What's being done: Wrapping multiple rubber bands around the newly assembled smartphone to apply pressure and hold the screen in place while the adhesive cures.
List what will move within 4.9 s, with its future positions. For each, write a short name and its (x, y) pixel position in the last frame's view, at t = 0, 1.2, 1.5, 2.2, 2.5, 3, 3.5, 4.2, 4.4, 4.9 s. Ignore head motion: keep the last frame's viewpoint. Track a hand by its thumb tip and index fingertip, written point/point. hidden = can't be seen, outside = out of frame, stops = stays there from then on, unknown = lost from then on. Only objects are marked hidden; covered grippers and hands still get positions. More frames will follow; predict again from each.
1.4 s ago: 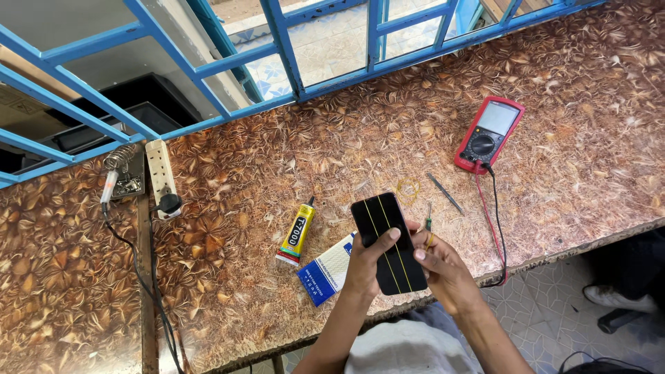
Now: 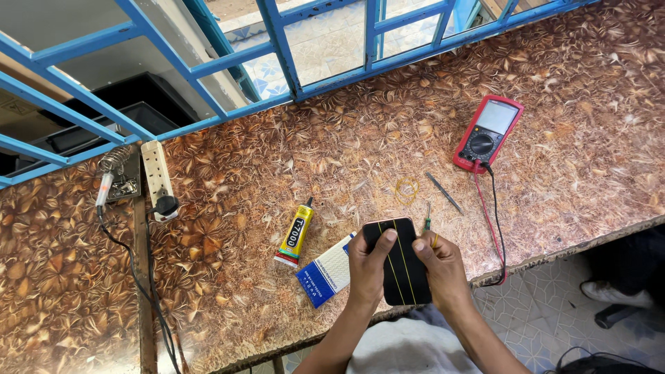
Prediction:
yellow rubber band: (435, 241) (427, 244) (433, 242) (435, 242) (427, 249) (428, 247) (430, 244) (428, 256) (426, 254) (434, 246)
left hand: (394, 231)/(390, 242) (379, 235)/(370, 254) (394, 241)/(388, 256) (398, 242)/(396, 251) (378, 234)/(369, 252) (381, 229)/(375, 242) (383, 231)/(379, 242) (379, 230)/(372, 246) (375, 228)/(376, 235) (384, 234)/(380, 245)
right hand: (415, 239)/(431, 260) (410, 258)/(411, 255) (415, 238)/(435, 264) (417, 242)/(428, 263) (409, 263)/(405, 254) (410, 261)/(408, 255) (412, 255)/(415, 256) (410, 260)/(410, 252) (412, 274)/(405, 252) (416, 258)/(416, 252)

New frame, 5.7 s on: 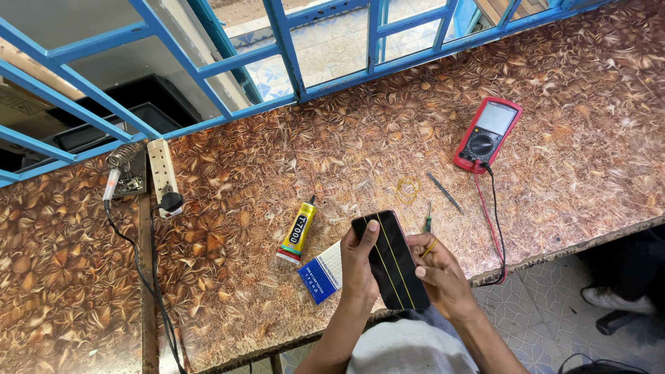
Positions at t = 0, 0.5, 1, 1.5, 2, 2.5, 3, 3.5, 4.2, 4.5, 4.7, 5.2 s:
black smartphone: (391, 260) (391, 260) (411, 272) (410, 277) (408, 272) (405, 270) (409, 274) (406, 274) (408, 274) (401, 273) stops
yellow rubber band: (428, 247) (430, 247) (444, 227) (448, 229) (448, 228) (448, 226) (449, 228) (447, 226) (451, 225) (439, 229) (438, 231) (431, 239)
left hand: (376, 224)/(377, 226) (377, 225)/(377, 232) (405, 240)/(400, 255) (412, 244)/(414, 251) (416, 247)/(410, 248) (413, 246)/(406, 255) (419, 250)/(415, 256) (415, 248)/(412, 254) (417, 248)/(407, 260) (402, 238)/(398, 249) (398, 238)/(392, 252) (387, 231)/(392, 231)
right hand: (415, 270)/(407, 244) (413, 261)/(408, 245) (426, 234)/(424, 231) (434, 237)/(424, 236) (429, 233)/(433, 246) (434, 242)/(424, 241) (433, 238)/(431, 242) (429, 236)/(431, 240) (429, 226)/(433, 243) (420, 239)/(412, 232) (417, 247)/(409, 230) (420, 268)/(405, 221)

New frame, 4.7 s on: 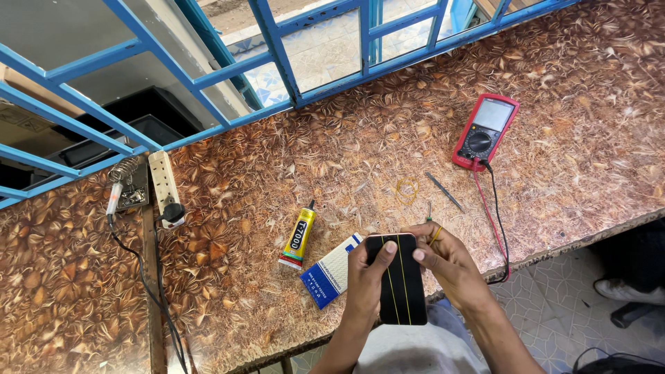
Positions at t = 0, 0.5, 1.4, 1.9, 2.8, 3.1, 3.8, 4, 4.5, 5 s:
black smartphone: (397, 278) (396, 277) (389, 265) (384, 258) (353, 246) (363, 253) stops
yellow rubber band: (434, 235) (429, 243) (421, 240) (415, 238) (415, 256) (416, 255) (418, 247) stops
left hand: (394, 243)/(389, 257) (384, 236)/(389, 236) (372, 234)/(373, 243) (362, 229)/(364, 238) (319, 228)/(321, 224) (329, 232)/(333, 230) (322, 235)/(318, 222) (327, 237)/(342, 222) (327, 241)/(342, 226) (332, 234)/(347, 222)
right hand: (414, 251)/(405, 235) (418, 272)/(401, 225) (405, 248)/(409, 253) (398, 244)/(404, 253) (400, 263)/(383, 250) (392, 263)/(392, 274) (407, 254)/(395, 245) (405, 255)/(398, 247) (402, 257)/(396, 248) (407, 260)/(394, 256)

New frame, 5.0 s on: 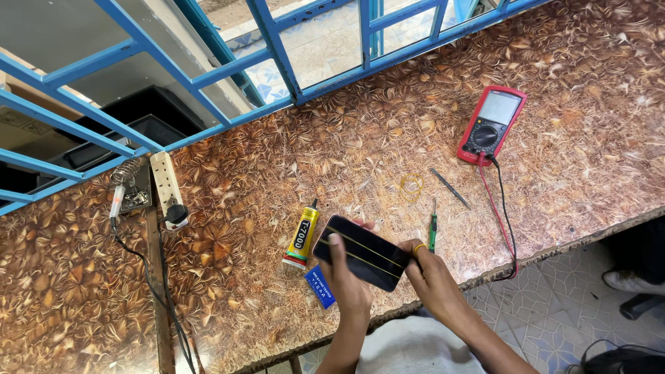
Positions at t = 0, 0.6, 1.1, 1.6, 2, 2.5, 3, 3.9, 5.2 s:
black smartphone: (362, 253) (399, 273) (395, 275) (391, 281) (384, 291) (367, 285) (390, 284) (401, 285) (364, 270)
yellow rubber band: (419, 247) hidden hidden hidden hidden (383, 278) (414, 247) (409, 253) (440, 230)
left hand: (334, 237)/(349, 225) (405, 276)/(407, 257) (404, 271)/(404, 249) (396, 276)/(396, 266) (385, 283)/(397, 265) (362, 274)/(369, 269) (397, 280)/(396, 259) (409, 287)/(406, 254) (360, 256)/(356, 239)
right hand: (411, 262)/(397, 257) (454, 238)/(405, 216) (424, 237)/(380, 231) (399, 248)/(372, 248) (399, 268)/(368, 253) (393, 280)/(387, 276) (421, 245)/(414, 252) (411, 256)/(405, 252) (517, 218)/(511, 242)

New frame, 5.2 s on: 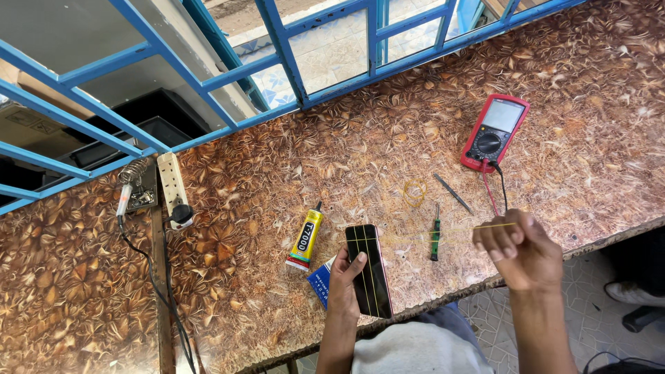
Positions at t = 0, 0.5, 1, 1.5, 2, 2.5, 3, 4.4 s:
black smartphone: (369, 271) (371, 266) (374, 269) (390, 271) (420, 281) (426, 293) (383, 277) (429, 290)
yellow rubber band: (447, 231) (444, 235) (467, 232) (437, 244) (419, 255) (420, 279) (429, 249) (421, 279)
left hand: (366, 256)/(361, 241) (368, 251)/(364, 238) (371, 255)/(363, 242) (396, 264)/(388, 241) (416, 289)/(422, 274) (422, 301)/(424, 272) (385, 262)/(380, 242) (423, 304)/(424, 300)
right hand: (524, 219)/(518, 243) (613, 215)/(600, 179) (597, 195)/(534, 200) (452, 243)/(424, 226) (392, 261)/(397, 247) (401, 278)/(404, 285) (479, 255)/(485, 273) (408, 279)/(395, 277)

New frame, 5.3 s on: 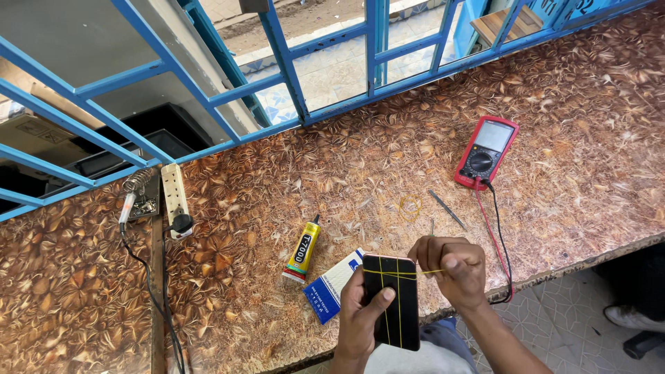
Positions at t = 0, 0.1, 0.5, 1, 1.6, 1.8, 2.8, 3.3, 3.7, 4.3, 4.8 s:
black smartphone: (392, 300) (389, 298) (384, 290) (389, 284) (397, 280) (408, 284) (411, 311) (410, 312) (410, 319) (406, 324) (409, 335)
yellow rubber band: (407, 273) (406, 269) (392, 266) (402, 272) (423, 262) (421, 273) (410, 305) (413, 307) (417, 310) (417, 308) (423, 322)
left hand: (394, 288)/(392, 265) (391, 285)/(388, 262) (385, 281)/(379, 266) (390, 289)/(385, 280) (389, 293)/(388, 279) (392, 301)/(398, 284) (404, 322)/(399, 309) (407, 322)/(402, 304) (408, 324)/(399, 308) (407, 326)/(399, 309) (411, 337)/(402, 324)
right hand: (445, 261)/(444, 281) (447, 244)/(451, 270) (450, 228)/(446, 239) (452, 245)/(436, 229) (431, 277)/(419, 247) (420, 291)/(410, 265) (408, 306)/(403, 293) (413, 296)/(409, 296) (411, 297)/(409, 298) (409, 291)/(411, 297) (414, 306)/(406, 308)

